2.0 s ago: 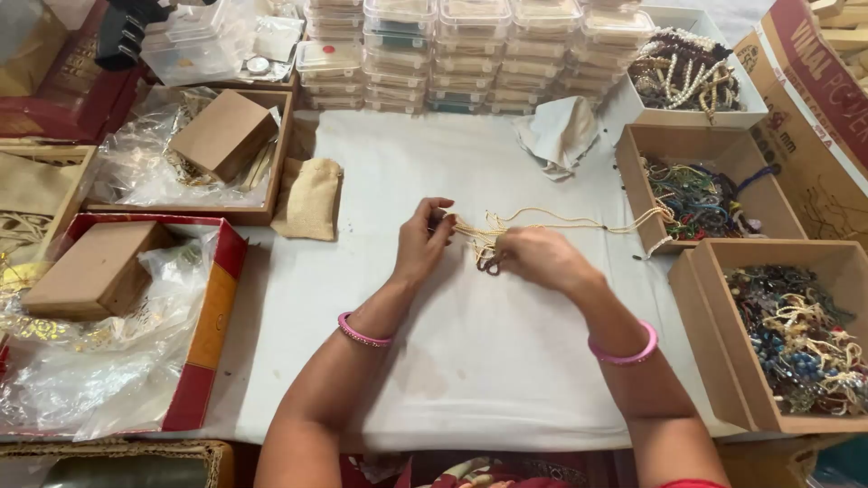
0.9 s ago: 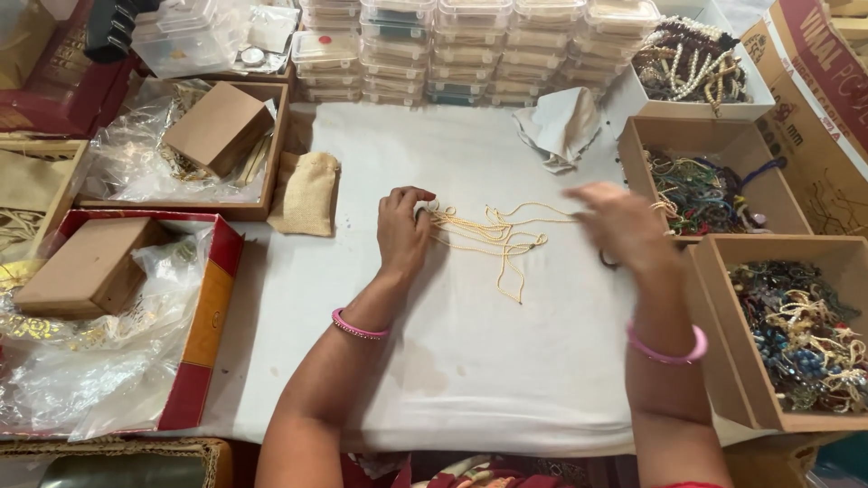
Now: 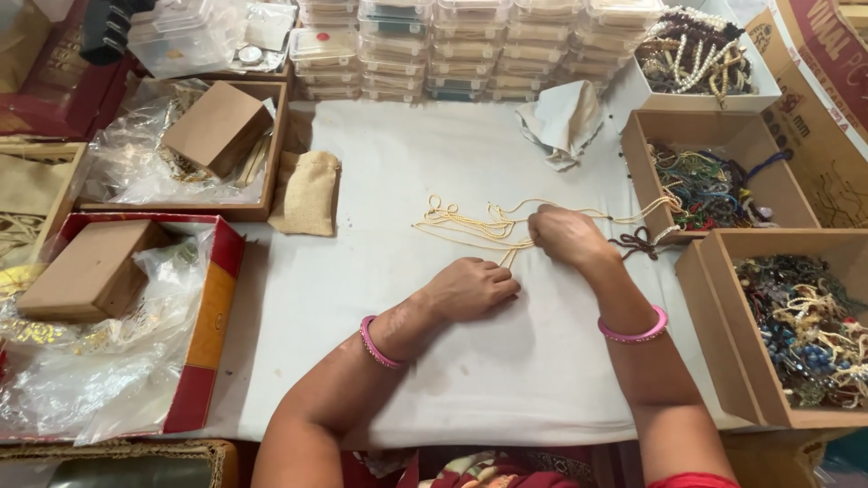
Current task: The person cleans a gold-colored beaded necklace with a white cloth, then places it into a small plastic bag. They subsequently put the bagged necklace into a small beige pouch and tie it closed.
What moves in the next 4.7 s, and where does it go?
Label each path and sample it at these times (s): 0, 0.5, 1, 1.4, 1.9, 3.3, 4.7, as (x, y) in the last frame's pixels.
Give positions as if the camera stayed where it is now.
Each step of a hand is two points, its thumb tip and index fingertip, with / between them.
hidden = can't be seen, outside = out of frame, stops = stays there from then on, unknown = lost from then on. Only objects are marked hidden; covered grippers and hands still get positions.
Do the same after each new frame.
gold beaded multi-strand necklace: (481, 233) (480, 232) (482, 232) (503, 225) (515, 221) (491, 234) (498, 250)
thin gold cord: (604, 214) (604, 214) (604, 214) (604, 214) (604, 214) (604, 214) (584, 223)
left hand: (512, 298)/(511, 289) (431, 211)/(421, 203) (428, 217)/(421, 211) (436, 192)/(437, 193) (483, 250)/(466, 235) (478, 221)/(487, 207) (449, 232)/(443, 218)
right hand: (542, 239)/(540, 238) (538, 243)/(537, 239) (553, 231)/(542, 231) (572, 172)/(580, 165) (580, 170)/(584, 162) (487, 232)/(482, 205) (589, 233)/(596, 212)

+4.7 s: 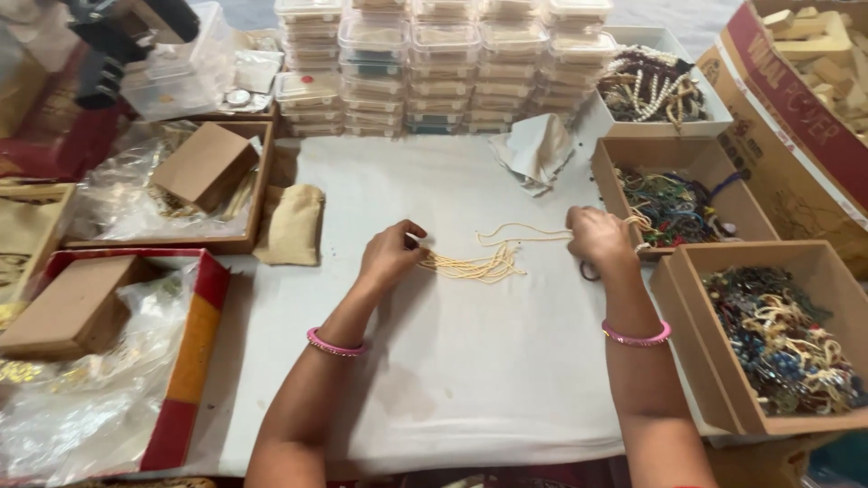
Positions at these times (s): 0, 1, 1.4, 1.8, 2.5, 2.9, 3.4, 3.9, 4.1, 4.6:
gold beaded multi-strand necklace: (475, 266) (467, 256) (466, 255) (454, 255) (460, 237) (415, 230) (425, 234) (452, 228) (443, 233) (453, 222)
white cleaning cloth: (533, 152) (521, 139) (452, 206) (434, 218) (497, 202) (433, 243) (442, 209) (497, 202) (479, 191) (510, 189)
thin gold cord: (553, 236) (643, 213) stops
left hand: (426, 251)/(420, 237) (416, 242)/(410, 226) (418, 237)/(411, 223) (415, 240)/(409, 224) (402, 224)/(396, 215) (395, 224)/(391, 212) (417, 239)/(415, 223) (417, 239)/(416, 219) (416, 238)/(413, 218) (411, 235)/(403, 227)
right hand: (560, 245)/(565, 225) (493, 205)/(507, 169) (490, 187)/(497, 191) (455, 221)/(466, 189) (512, 216)/(500, 208) (454, 256)/(446, 256) (467, 221)/(444, 205) (504, 214)/(492, 199) (484, 213)/(476, 188) (497, 209)/(502, 198)

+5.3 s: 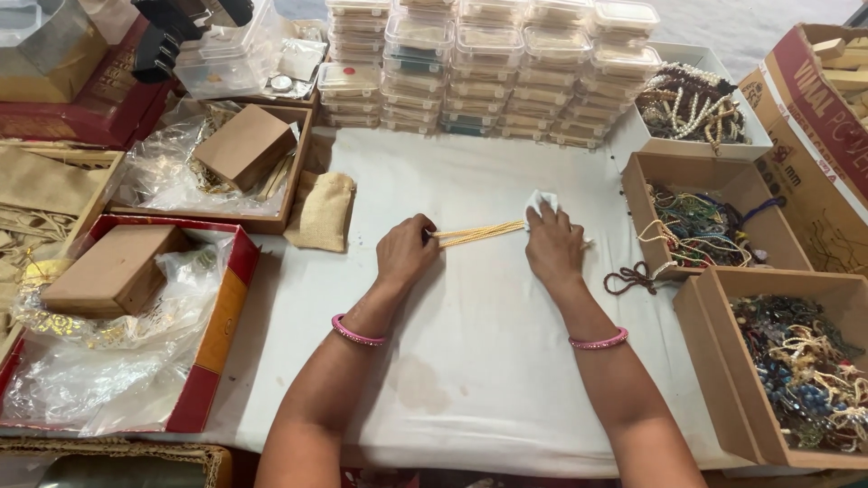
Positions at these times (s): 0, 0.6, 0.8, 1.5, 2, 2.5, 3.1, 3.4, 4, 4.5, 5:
gold beaded multi-strand necklace: (480, 233) (478, 232) (480, 234) (485, 235) (455, 241) (536, 233) (477, 237) (447, 240) (446, 241) (483, 235) (528, 229)
white cleaning cloth: (542, 206) (529, 209) (539, 202) (547, 204) (482, 216) (468, 223) (521, 188) (472, 224) (468, 220) (543, 202) (467, 224)
right hand: (538, 232)/(529, 209) (525, 235)/(510, 218) (540, 231)/(533, 217) (531, 223)/(535, 206) (469, 251)/(471, 224) (465, 258)/(458, 224) (509, 219)/(515, 196) (470, 253)/(463, 233) (494, 236)/(463, 217) (546, 232)/(534, 212) (452, 269)/(452, 229)

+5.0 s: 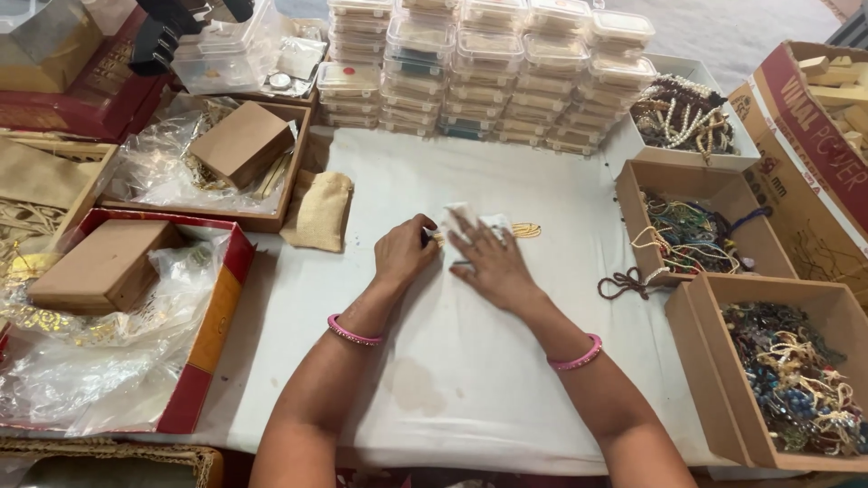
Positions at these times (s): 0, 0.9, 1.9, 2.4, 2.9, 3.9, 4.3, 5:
gold beaded multi-strand necklace: (525, 230) (447, 238) (475, 240) (457, 241) (482, 238) (468, 241) (472, 240) (480, 242)
white cleaning cloth: (465, 224) (474, 226) (524, 231) (482, 220) (561, 190) (587, 222) stops
left hand: (430, 242)/(428, 227) (431, 237)/(429, 230) (429, 240)/(426, 233) (433, 243)/(427, 234) (429, 238)/(427, 232) (444, 235)/(449, 223) (441, 228)/(449, 225) (455, 242)/(455, 236)
right hand: (449, 269)/(449, 229) (464, 259)/(465, 239) (538, 232)/(537, 234) (472, 257)/(466, 230) (536, 216)/(555, 196) (464, 270)/(472, 220) (496, 251)/(493, 245) (506, 245)/(501, 247)

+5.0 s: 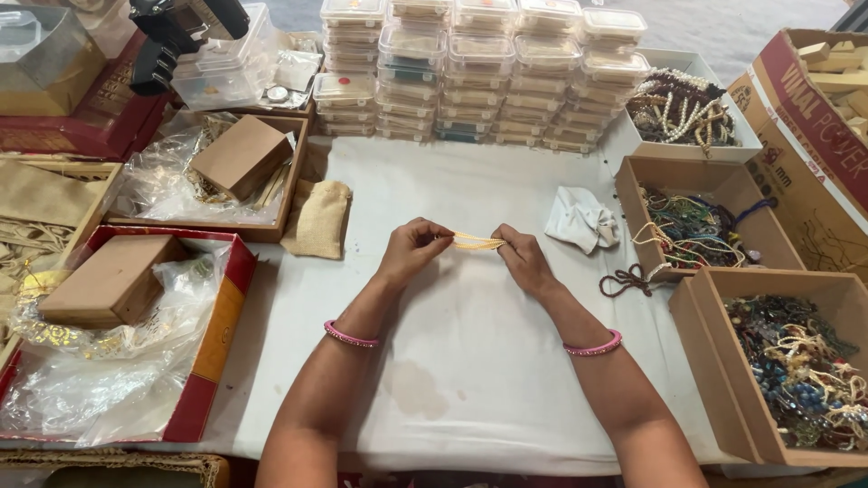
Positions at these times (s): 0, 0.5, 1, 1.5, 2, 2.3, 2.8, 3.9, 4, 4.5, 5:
gold beaded multi-strand necklace: (476, 243) (473, 227) (474, 237) (469, 242) (444, 242) (489, 234) (477, 243) (544, 242) (540, 245) (490, 242) (468, 240)
white cleaning cloth: (580, 220) (580, 220) (552, 207) (511, 223) (477, 235) (537, 198) (524, 216) (483, 232) (480, 243) (558, 214) (537, 221)
left hand: (451, 244)/(451, 238) (427, 231)/(430, 218) (423, 238)/(424, 232) (421, 241)/(421, 241) (422, 243)/(421, 242) (444, 256)/(448, 254) (447, 254)/(443, 254) (447, 254)/(444, 252) (444, 254)/(443, 252) (446, 252)/(443, 251) (431, 246)/(429, 245)
right hand: (502, 246)/(497, 248) (520, 229)/(514, 219) (554, 224)/(552, 208) (520, 235)/(516, 231) (496, 254)/(484, 247) (547, 220)/(537, 198) (526, 236)/(507, 223) (499, 240)/(478, 231) (480, 263)/(471, 264) (550, 230)/(545, 226) (526, 239)/(504, 221)

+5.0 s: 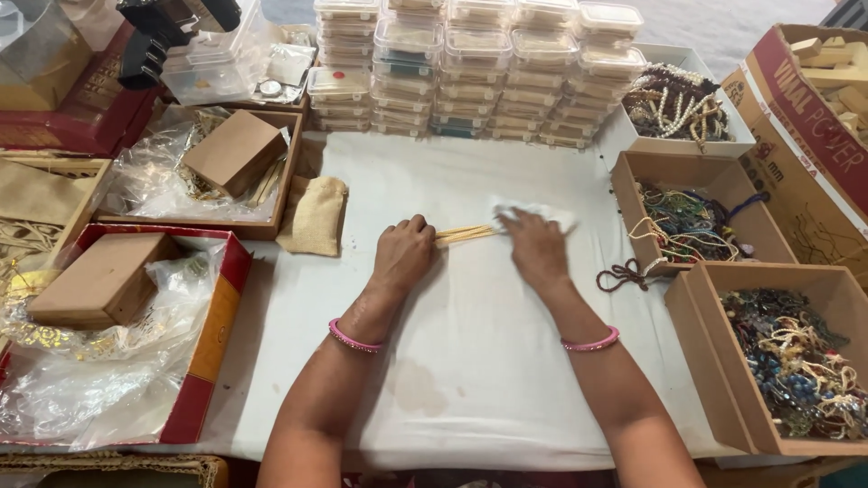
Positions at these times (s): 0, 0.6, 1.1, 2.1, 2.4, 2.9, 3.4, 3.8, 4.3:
gold beaded multi-strand necklace: (467, 235) (452, 238) (467, 236) (533, 225) (486, 234) (464, 241) (483, 239) (463, 244) (474, 251)
white cleaning cloth: (536, 216) (499, 221) (502, 196) (486, 221) (541, 206) (506, 211) (588, 216) stops
left hand: (430, 241)/(427, 240) (435, 245)/(428, 241) (441, 250)/(435, 244) (443, 254)/(441, 245) (446, 256)/(441, 246) (445, 254)/(440, 246) (433, 232)/(434, 236) (446, 244)/(448, 247) (456, 248)/(457, 253)
right hand: (525, 234)/(502, 216) (491, 244)/(481, 243) (505, 228)/(485, 208) (463, 259)/(456, 235) (533, 223)/(531, 206) (508, 237)/(484, 226) (554, 208)/(566, 184) (459, 260)/(457, 230) (470, 246)/(472, 243)

